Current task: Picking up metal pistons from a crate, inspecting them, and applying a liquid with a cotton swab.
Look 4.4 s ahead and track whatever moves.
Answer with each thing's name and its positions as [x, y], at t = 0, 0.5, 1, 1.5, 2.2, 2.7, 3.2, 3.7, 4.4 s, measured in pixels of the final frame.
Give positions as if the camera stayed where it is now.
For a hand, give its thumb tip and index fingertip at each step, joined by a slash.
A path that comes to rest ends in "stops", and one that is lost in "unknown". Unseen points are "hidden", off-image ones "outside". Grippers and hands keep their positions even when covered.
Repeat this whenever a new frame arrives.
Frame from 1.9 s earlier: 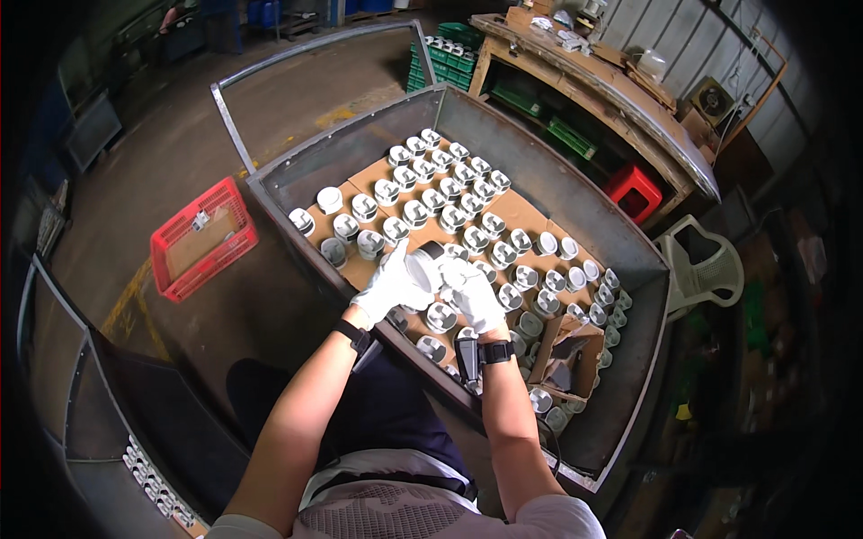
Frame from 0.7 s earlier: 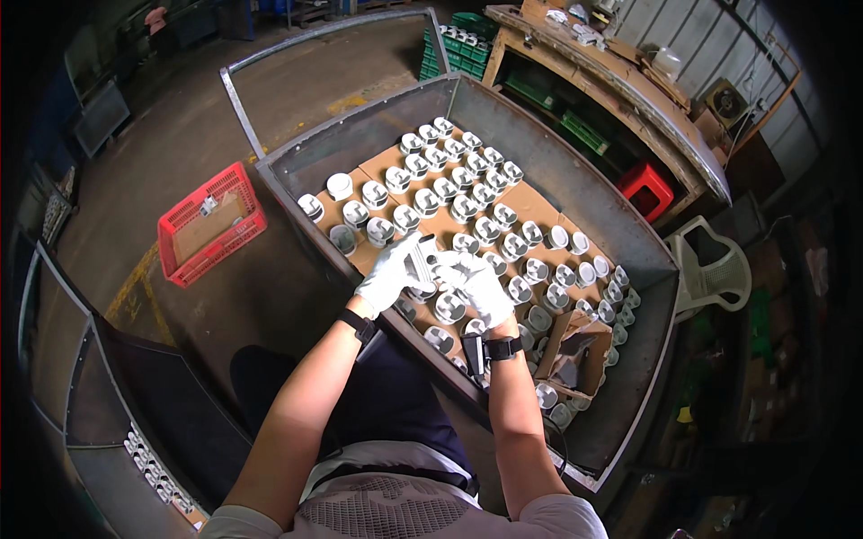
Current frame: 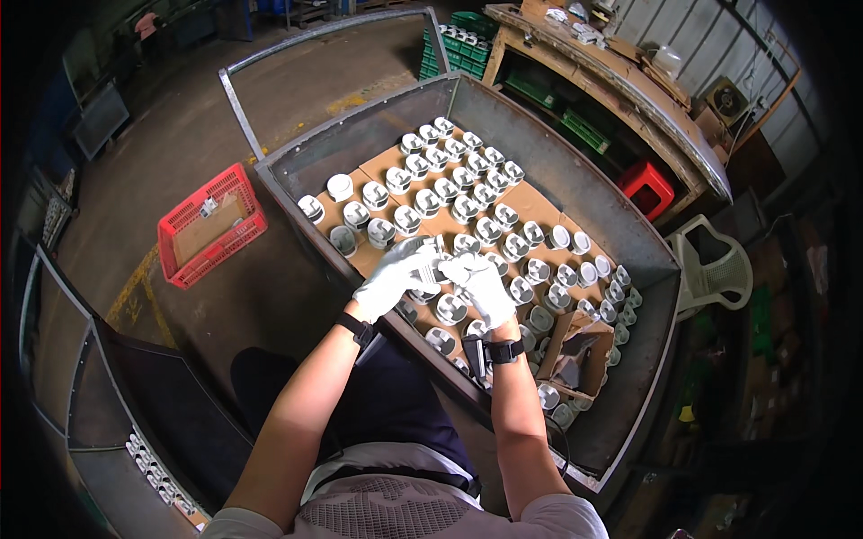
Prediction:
silver metal piston: [426, 264] [424, 264] [411, 264] [411, 269] [416, 266] [418, 266] [423, 270] [399, 248] [405, 254]
left hand: [425, 261]/[435, 242] [432, 283]/[423, 237] [393, 238]/[418, 234] [402, 247]/[426, 235] [408, 257]/[423, 237] [410, 257]/[423, 239] [418, 261]/[424, 241] [411, 250]/[419, 240] [404, 241]/[418, 235]
right hand: [445, 272]/[443, 273] [440, 275]/[438, 268] [467, 259]/[462, 251] [462, 270]/[456, 256] [455, 270]/[449, 264] [448, 278]/[441, 270] [441, 269]/[443, 250] [455, 258]/[447, 247] [457, 259]/[450, 251]

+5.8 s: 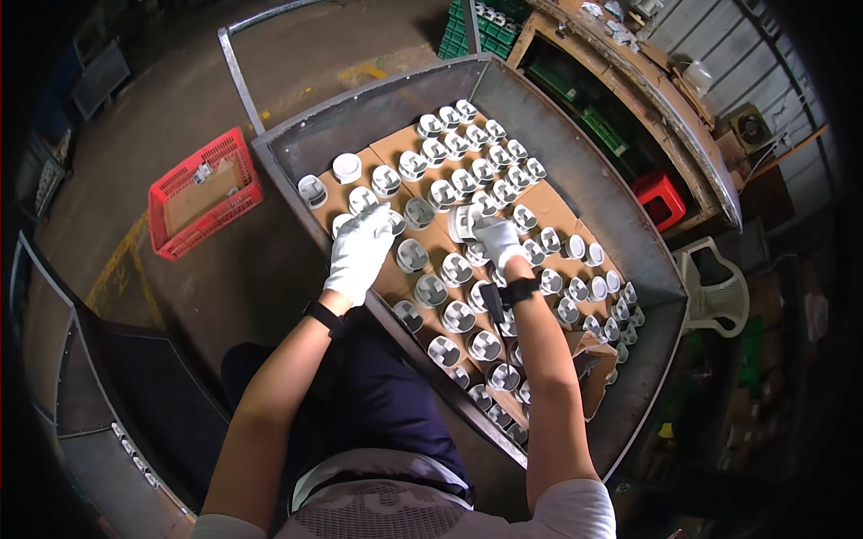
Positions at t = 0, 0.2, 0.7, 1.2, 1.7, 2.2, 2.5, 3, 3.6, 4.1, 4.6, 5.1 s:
silver metal piston: [465, 224] [450, 230] [445, 235] [445, 236] [445, 236] [445, 236] [445, 236] [445, 236] [445, 236] [445, 236] [445, 240] [462, 224]
silver metal piston: [484, 203] [484, 203] [484, 203] [484, 207] [486, 206] [496, 251] [492, 269] [478, 292] [488, 311] [396, 235] [380, 237] [380, 237]
left hand: [385, 229]/[387, 205] [386, 234]/[393, 216] [389, 241]/[393, 229] [382, 245]/[390, 228] [387, 247]/[390, 233] [397, 237]/[401, 228] [422, 250]/[426, 232] [459, 308]/[464, 267] [479, 316]/[476, 286] [388, 225]/[397, 213] [373, 237]/[366, 208] [373, 238]/[368, 209]
right hand: [469, 233]/[470, 230] [463, 233]/[465, 234] [459, 237]/[459, 238] [470, 211]/[475, 208] [488, 208]/[487, 208] [516, 255]/[510, 253] [490, 281]/[484, 262] [472, 312]/[473, 275] [497, 313]/[493, 296] [473, 251]/[467, 241] [450, 250]/[456, 247] [464, 243]/[465, 241]

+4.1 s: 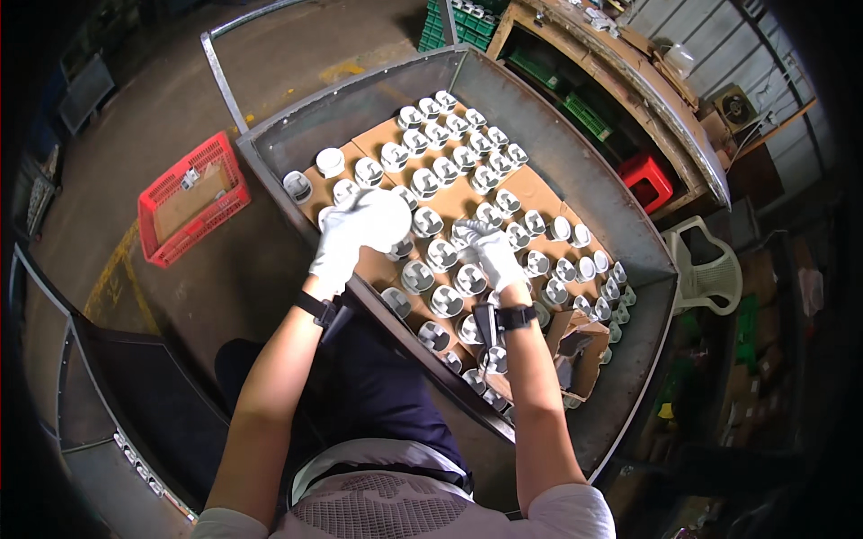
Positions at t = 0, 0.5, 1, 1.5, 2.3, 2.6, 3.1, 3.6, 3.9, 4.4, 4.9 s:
silver metal piston: [426, 221] [433, 229] [449, 211] [459, 195] [423, 198] [432, 195] [448, 197] [460, 206] [456, 209] [455, 214] [465, 212]
left hand: [374, 211]/[382, 199] [361, 224]/[353, 197] [361, 225]/[355, 198] [366, 221]/[359, 193] [377, 223]/[368, 195] stops
right hand: [460, 235]/[454, 227] [439, 239]/[445, 235] [452, 230]/[453, 227] [463, 225]/[469, 216] [452, 203]/[444, 205] [456, 207]/[450, 200] [465, 209]/[463, 206] [471, 224]/[472, 219] [461, 221]/[465, 223] [454, 241]/[448, 232] [467, 239]/[463, 232]

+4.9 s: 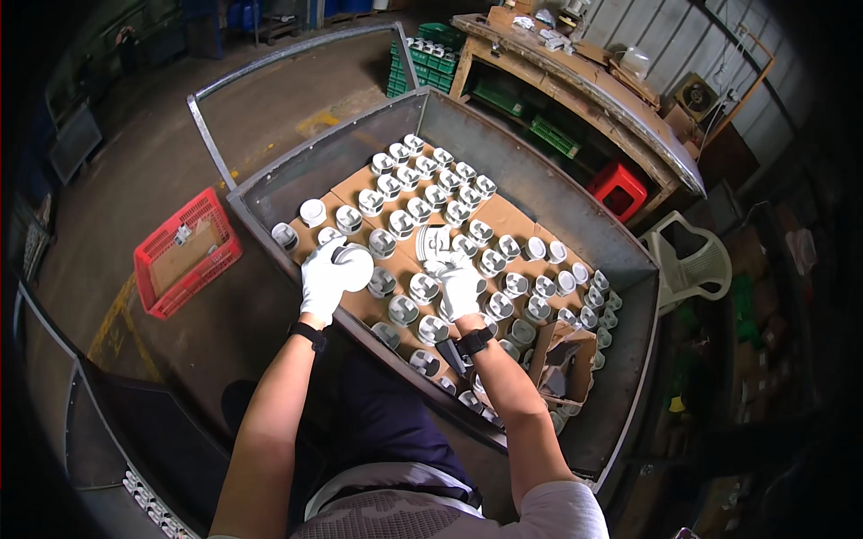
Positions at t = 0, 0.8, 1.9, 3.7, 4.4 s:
silver metal piston: [433, 244] [458, 251] [452, 261] [431, 249] [405, 249]
right hand: [437, 268]/[433, 263] [449, 270]/[453, 263] [451, 285]/[448, 279] [438, 270]/[439, 262] [415, 267]/[416, 264]

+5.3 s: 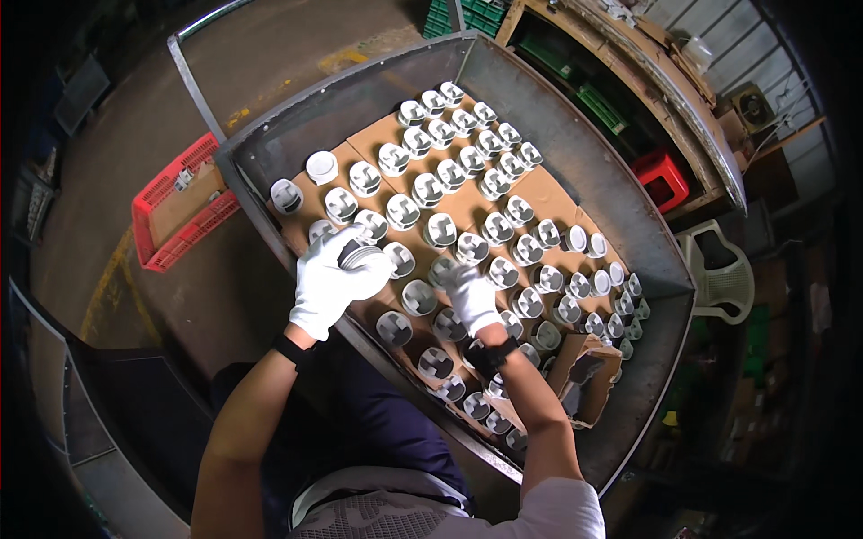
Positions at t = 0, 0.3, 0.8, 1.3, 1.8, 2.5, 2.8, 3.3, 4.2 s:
silver metal piston: [440, 230] [440, 230] [440, 230] [440, 230] [454, 227] [490, 217] [559, 219] [574, 195] [571, 186]
silver metal piston: [364, 268] [370, 268] [368, 268] [374, 268] [368, 270] [359, 270] [346, 272] [348, 281] [349, 287]
left hand: [375, 270]/[365, 227] [380, 271]/[371, 228] [377, 270]/[367, 226] [390, 267]/[369, 227] [378, 275]/[363, 230] [366, 270]/[357, 228] [341, 273]/[345, 231] [346, 286]/[346, 235] [353, 300]/[341, 244]
right hand: [447, 280]/[452, 277] [426, 351]/[422, 345] [434, 314]/[433, 310] [453, 253]/[462, 255] [440, 233]/[444, 231] [474, 233]/[472, 232] [528, 220]/[526, 220] [553, 216]/[559, 217] [551, 205]/[552, 206]

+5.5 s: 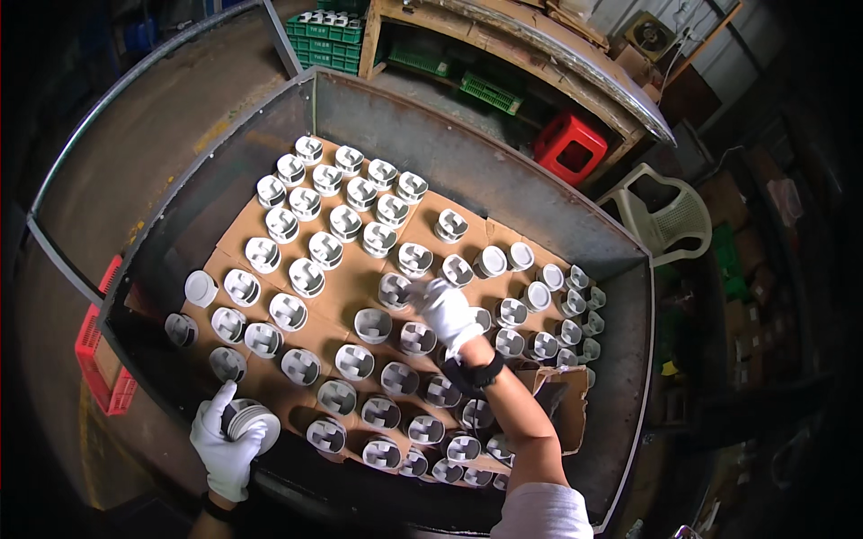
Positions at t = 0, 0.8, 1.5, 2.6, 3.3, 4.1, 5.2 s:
silver metal piston: [251, 426] [253, 391] [305, 421] [324, 427] [297, 440] [297, 426] [293, 460]
small cotton swab: hidden hidden hidden hidden [368, 398] [335, 426] [365, 436]
left hand: [256, 432]/[230, 386] [247, 385]/[234, 358] [334, 446]/[314, 400] [342, 448]/[315, 387] [326, 474]/[287, 402] [314, 433]/[304, 406] [312, 464]/[309, 420]
right hand: [414, 299]/[411, 293] [343, 480]/[330, 465] [357, 422]/[351, 398] [348, 397]/[331, 388] [380, 400]/[372, 385] [353, 438]/[341, 429] [378, 446]/[373, 430]

